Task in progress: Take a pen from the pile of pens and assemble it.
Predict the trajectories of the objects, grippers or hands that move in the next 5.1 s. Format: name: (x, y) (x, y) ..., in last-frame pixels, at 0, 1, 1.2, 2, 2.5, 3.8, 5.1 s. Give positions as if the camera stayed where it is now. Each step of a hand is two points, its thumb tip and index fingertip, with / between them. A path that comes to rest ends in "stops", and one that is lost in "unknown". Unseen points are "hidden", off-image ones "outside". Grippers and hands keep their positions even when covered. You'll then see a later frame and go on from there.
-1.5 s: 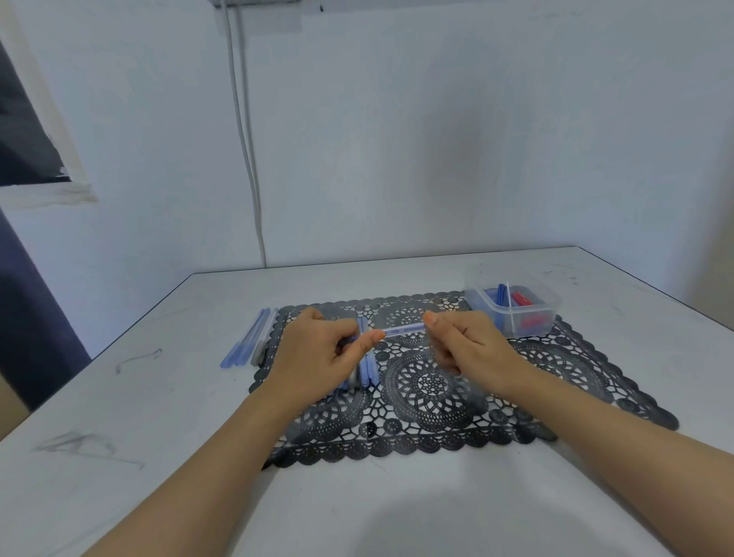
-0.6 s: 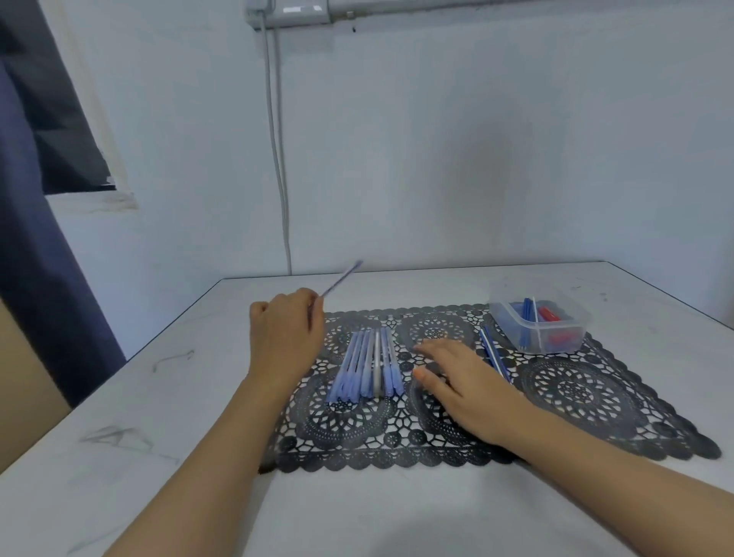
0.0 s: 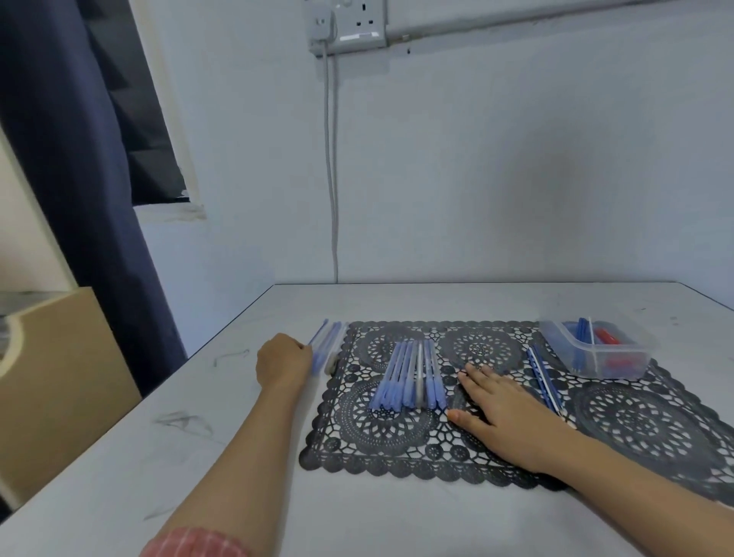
translucent blue pen: (437, 374) (438, 376) (450, 378) (440, 347) (442, 352) (446, 365) (443, 359)
left hand: (301, 351)/(304, 366) (302, 345)/(308, 362) (299, 346)/(306, 359) (447, 361)/(445, 350) (436, 349)/(433, 349) (446, 353)/(421, 383) (442, 351)/(411, 374)
right hand: (459, 415)/(454, 362) (442, 356)/(445, 355) (441, 352)/(441, 350) (457, 328)/(466, 324) (478, 354)/(481, 348) (486, 369)/(474, 337) (487, 354)/(473, 328)

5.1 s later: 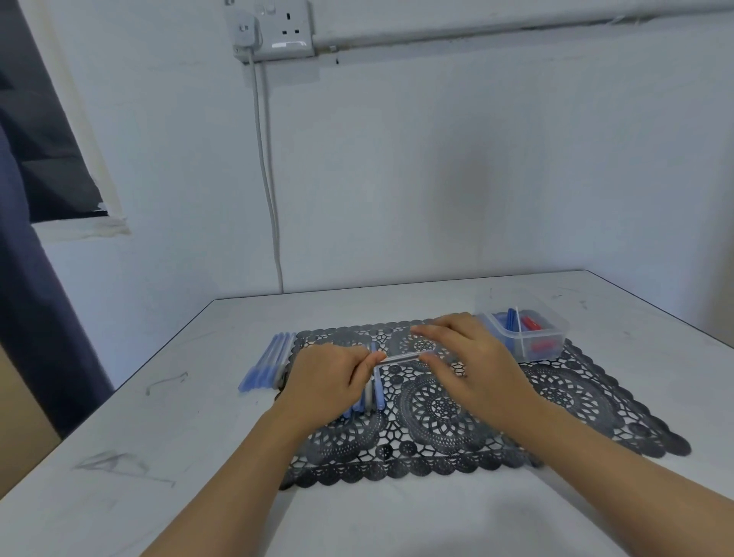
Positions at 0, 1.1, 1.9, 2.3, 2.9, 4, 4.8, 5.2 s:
translucent blue pen: (385, 361) (377, 363) (362, 353) (362, 353) (368, 358) (373, 368) stops
small blue pen end cap: hidden (420, 358) (443, 351) (440, 390) (447, 388) stops
thin dark ink refill: hidden hidden (396, 341) (397, 343) (412, 347) (419, 358) (481, 377) (481, 376)
left hand: (384, 353)/(358, 378) (381, 360)/(345, 384) (367, 349)/(334, 376) (368, 350)/(335, 376) (375, 354)/(341, 379) (382, 360)/(351, 387) stops
right hand: (425, 351)/(412, 328) (431, 361)/(413, 359) (440, 343)/(438, 348) (440, 383)/(433, 383) (442, 342)/(429, 329) (448, 354)/(432, 348) (487, 355)/(470, 363) (488, 356)/(474, 367)

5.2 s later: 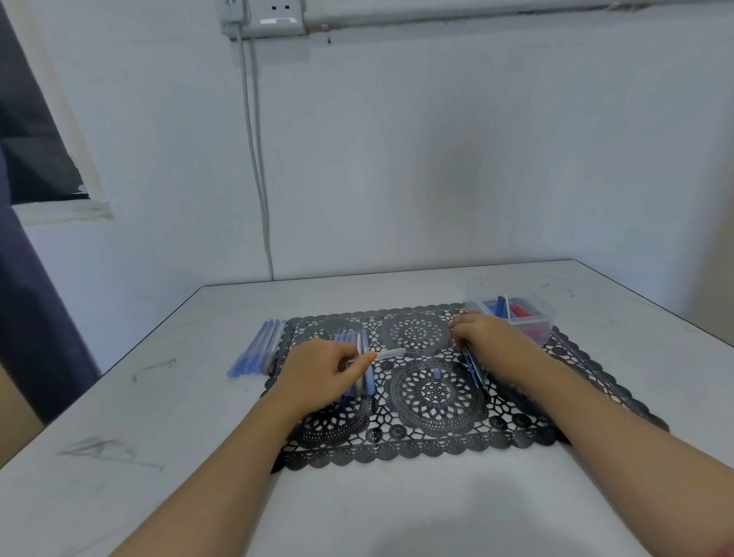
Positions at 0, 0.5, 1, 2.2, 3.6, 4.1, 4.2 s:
thin blue ink refill: hidden hidden hidden (484, 262) (409, 341) stops
right hand: (478, 342)/(464, 353) (470, 336)/(452, 344) (501, 290)/(494, 293) (486, 272)/(469, 259) (460, 363)/(407, 332) (456, 359)/(410, 333) (447, 352)/(412, 333)

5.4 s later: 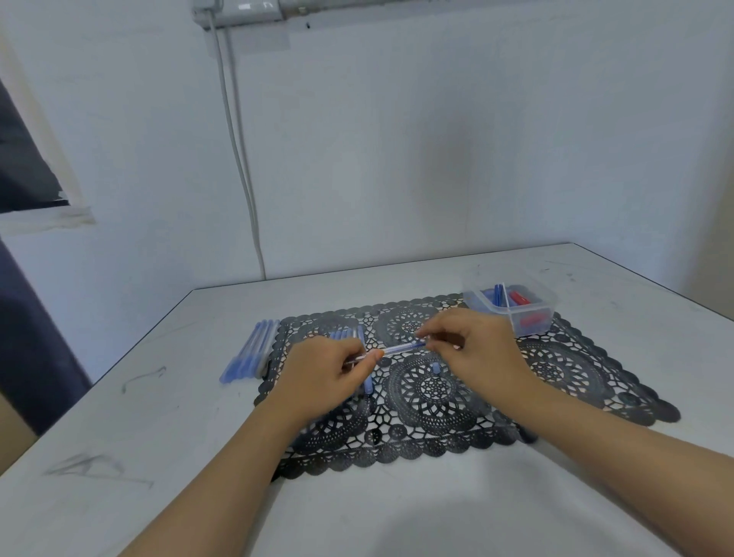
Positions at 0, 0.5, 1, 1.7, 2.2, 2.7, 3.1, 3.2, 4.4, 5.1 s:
small blue pen end cap: (436, 369) (436, 369) (436, 369) (423, 350) (418, 345) (418, 345) (419, 344) (415, 341) (417, 337) hidden
right hand: (430, 343)/(415, 332) (434, 353)/(405, 329) (434, 354)/(416, 346) (424, 353)/(414, 345) (420, 345)/(411, 334) (418, 345)/(407, 335) (420, 335)/(407, 331) (417, 337)/(412, 337) (417, 336)/(413, 347) (418, 334)/(429, 364)

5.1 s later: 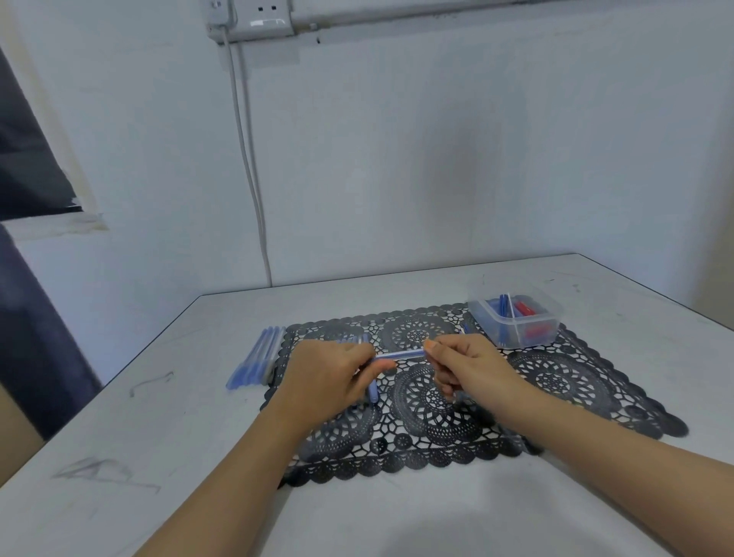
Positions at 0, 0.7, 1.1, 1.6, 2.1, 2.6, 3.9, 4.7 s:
translucent blue pen: (384, 357) (231, 330) (236, 353) (244, 356) (235, 360) stops
translucent blue pen: (370, 374) (370, 374) (370, 374) (370, 374) (370, 374) (380, 373) (386, 338) (395, 352)
left hand: (393, 358)/(363, 374) (226, 351)/(223, 335) (235, 363)/(235, 356) (228, 362)/(234, 349) (224, 368)/(232, 377) (227, 364)/(242, 363) (379, 342)/(381, 339) (397, 346)/(379, 382)
right hand: (424, 344)/(434, 374) (402, 406)/(389, 358) (403, 407)/(389, 358) (399, 407)/(388, 358) (373, 350)/(381, 352) (370, 350)/(376, 351) (423, 336)/(415, 326) (450, 342)/(427, 337)

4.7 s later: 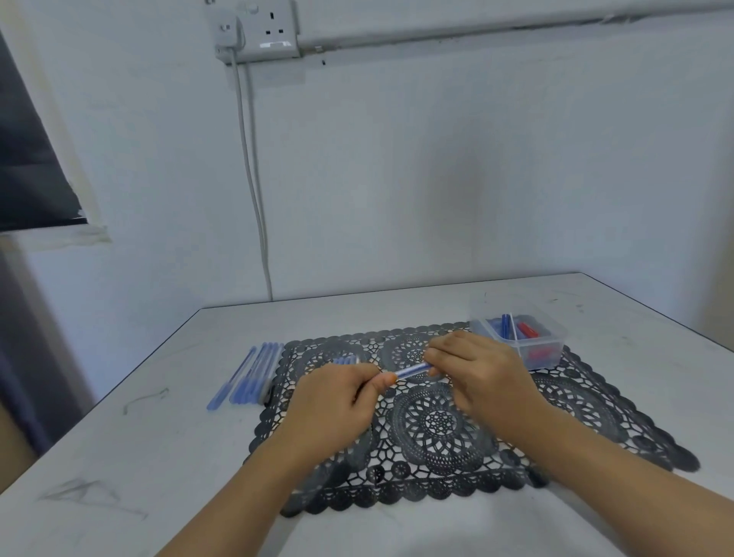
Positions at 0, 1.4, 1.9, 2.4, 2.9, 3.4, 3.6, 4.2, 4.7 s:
translucent blue pen: (392, 376) (382, 387) (387, 396) (376, 386) (377, 383) (376, 382) (376, 385) (375, 384) (372, 380)
left hand: (395, 369)/(376, 406) (384, 377)/(361, 400) (392, 388)/(363, 405) (380, 378)/(352, 401) (380, 382)/(356, 404) (378, 378)/(355, 399) (377, 381)/(353, 399) (376, 380)/(353, 400) (373, 378)/(346, 402)
right hand: (450, 366)/(426, 359) (410, 389)/(406, 380) (411, 396)/(400, 364) (405, 389)/(396, 365) (418, 390)/(401, 369) (419, 381)/(400, 365) (424, 380)/(405, 375) (418, 379)/(410, 389) (416, 371)/(398, 358)

